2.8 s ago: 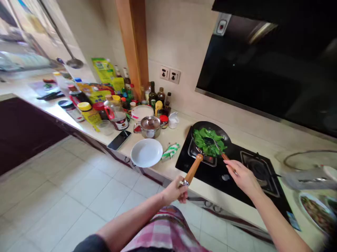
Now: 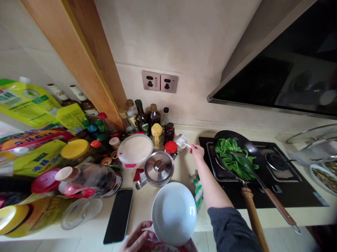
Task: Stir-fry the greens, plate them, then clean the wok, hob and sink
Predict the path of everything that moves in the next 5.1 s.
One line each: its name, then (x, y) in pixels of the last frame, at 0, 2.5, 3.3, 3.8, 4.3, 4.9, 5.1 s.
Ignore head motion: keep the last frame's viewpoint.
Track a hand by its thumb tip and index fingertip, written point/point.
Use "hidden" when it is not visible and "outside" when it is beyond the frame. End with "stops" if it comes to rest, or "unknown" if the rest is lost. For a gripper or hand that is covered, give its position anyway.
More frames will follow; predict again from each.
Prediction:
metal ladle with wooden handle: (262, 184) hidden (276, 183) (265, 159) (276, 171) (271, 175) (296, 193)
leafy greens: (234, 157) (234, 157) (243, 161) (228, 152) (239, 158) (239, 160) (245, 167)
right hand: (190, 143)/(190, 146) (243, 173)/(235, 162) (336, 224)/(320, 218) (301, 171)/(287, 164) (303, 200)/(288, 189) (321, 215)/(303, 207) outside/(326, 215)

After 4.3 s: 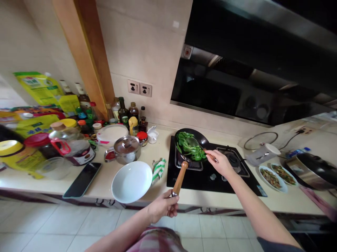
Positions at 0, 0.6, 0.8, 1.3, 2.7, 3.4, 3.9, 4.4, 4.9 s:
metal ladle with wooden handle: (203, 149) (203, 153) (213, 162) (210, 147) (213, 146) (216, 159) (205, 157) (208, 158) (205, 146)
leafy greens: (190, 147) (192, 149) (195, 153) (190, 148) (187, 149) (195, 153) (193, 151) (194, 147) (194, 147)
right hand: (205, 158)/(201, 155) (214, 167)/(209, 166) (221, 167)/(214, 165) (219, 144)/(217, 144) (219, 143)/(218, 142) (230, 172)/(223, 169) (214, 162)/(209, 162) (221, 163)/(215, 163) (216, 151)/(212, 150)

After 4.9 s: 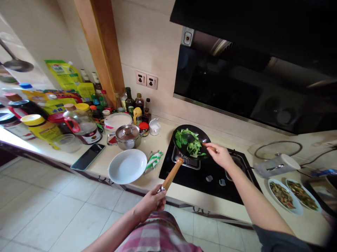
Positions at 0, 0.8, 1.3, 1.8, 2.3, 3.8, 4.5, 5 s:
metal ladle with wooden handle: (201, 144) (196, 160) (201, 144) (212, 163) (210, 144) (207, 142) (202, 148) (210, 141)
right hand: (211, 151)/(208, 149) (205, 167)/(200, 164) (206, 157)/(202, 154) (224, 178)/(217, 175) (218, 140)/(217, 141) (210, 146)/(207, 144) (211, 156)/(206, 155) (219, 142)/(214, 141)

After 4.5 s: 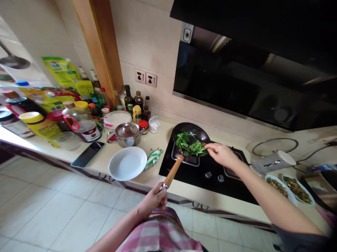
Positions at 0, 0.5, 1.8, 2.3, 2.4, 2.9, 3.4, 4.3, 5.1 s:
metal ladle with wooden handle: (201, 144) (209, 138) (199, 146) (198, 144) (194, 142) (204, 141) (203, 152) (201, 149) (212, 142)
right hand: (210, 152)/(205, 151) (217, 139)/(213, 138) (207, 163)/(202, 161) (203, 147)/(200, 146) (203, 145)/(200, 145) (214, 140)/(212, 140) (215, 155)/(213, 155) (213, 153)/(211, 153) (218, 143)/(215, 142)

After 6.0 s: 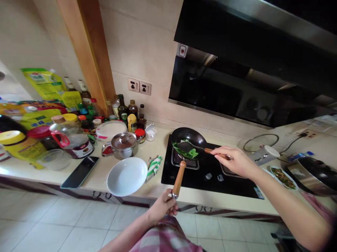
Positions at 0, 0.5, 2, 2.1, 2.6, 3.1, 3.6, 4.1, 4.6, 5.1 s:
metal ladle with wooden handle: (203, 149) (212, 142) (200, 145) (200, 145) (204, 151) (213, 143) (194, 144) (199, 146) (203, 138) (202, 143)
leafy greens: (185, 150) (188, 143) (185, 146) (185, 146) (186, 149) (186, 146) (183, 146) (187, 147) (184, 142) (183, 144)
right hand: (213, 157)/(207, 156) (213, 134)/(212, 136) (209, 155)/(205, 154) (206, 153)/(202, 152) (216, 160)/(211, 161) (217, 138)/(216, 139) (201, 152)/(197, 151) (210, 146)/(206, 147) (210, 131)/(209, 131) (212, 145)/(210, 144)

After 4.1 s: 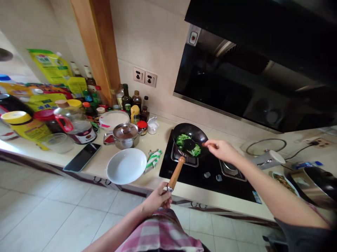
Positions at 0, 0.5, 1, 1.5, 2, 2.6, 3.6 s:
metal ladle with wooden handle: (200, 144) (206, 137) (204, 142) (202, 145) (200, 155) (201, 157) (202, 148)
right hand: (212, 146)/(207, 146) (214, 130)/(213, 130) (214, 144)/(212, 144) (207, 155)/(203, 154) (214, 166)/(208, 166) (213, 169)/(207, 169) (211, 157)/(209, 156)

